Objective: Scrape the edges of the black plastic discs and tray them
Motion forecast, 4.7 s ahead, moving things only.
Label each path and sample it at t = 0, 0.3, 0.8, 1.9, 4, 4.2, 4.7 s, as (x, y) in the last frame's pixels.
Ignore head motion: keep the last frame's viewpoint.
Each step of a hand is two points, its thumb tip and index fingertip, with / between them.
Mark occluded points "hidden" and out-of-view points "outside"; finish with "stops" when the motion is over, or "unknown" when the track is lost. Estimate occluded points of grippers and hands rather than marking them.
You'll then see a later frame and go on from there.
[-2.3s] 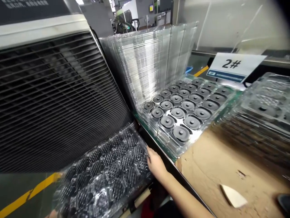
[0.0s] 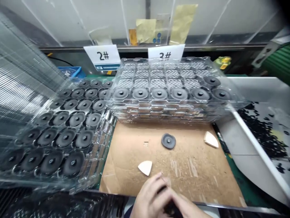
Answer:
black plastic disc: (169, 203) (117, 186) (114, 207) hidden outside hidden hidden
white triangular pad: (145, 168) (144, 171) outside (170, 195) (180, 188) (171, 204) outside
left hand: (166, 208)/(164, 183) (103, 194)/(117, 172) outside/(119, 184) unknown
right hand: (157, 217)/(149, 176) (147, 174)/(144, 166) outside/(100, 211) (185, 214)/(166, 209) (177, 196)/(168, 183) outside outside

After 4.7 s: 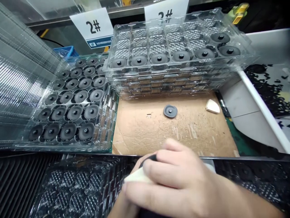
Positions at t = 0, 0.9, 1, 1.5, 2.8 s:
black plastic disc: hidden (168, 146) (171, 151) (172, 153) (142, 163)
white triangular pad: (138, 177) (196, 134) (181, 140) (182, 161) (146, 174)
right hand: (156, 174)/(142, 174) (195, 136)/(186, 125) (200, 147)/(184, 134) (193, 168)/(175, 165) (156, 175)/(140, 174)

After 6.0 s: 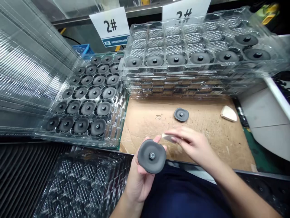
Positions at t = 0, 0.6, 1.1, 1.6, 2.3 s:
black plastic disc: (152, 156) (164, 156) (177, 161) (164, 164) (136, 154)
white triangular pad: (169, 137) (167, 169) (197, 159) (160, 139) (154, 140)
left hand: (142, 168)/(148, 139) (162, 164)/(160, 140) (171, 176)/(170, 142) (150, 172)/(163, 146) (136, 167)/(118, 136)
right hand: (170, 138)/(162, 137) (172, 169)/(157, 162) (205, 162)/(185, 155) (174, 141)/(159, 139) (165, 142)/(160, 138)

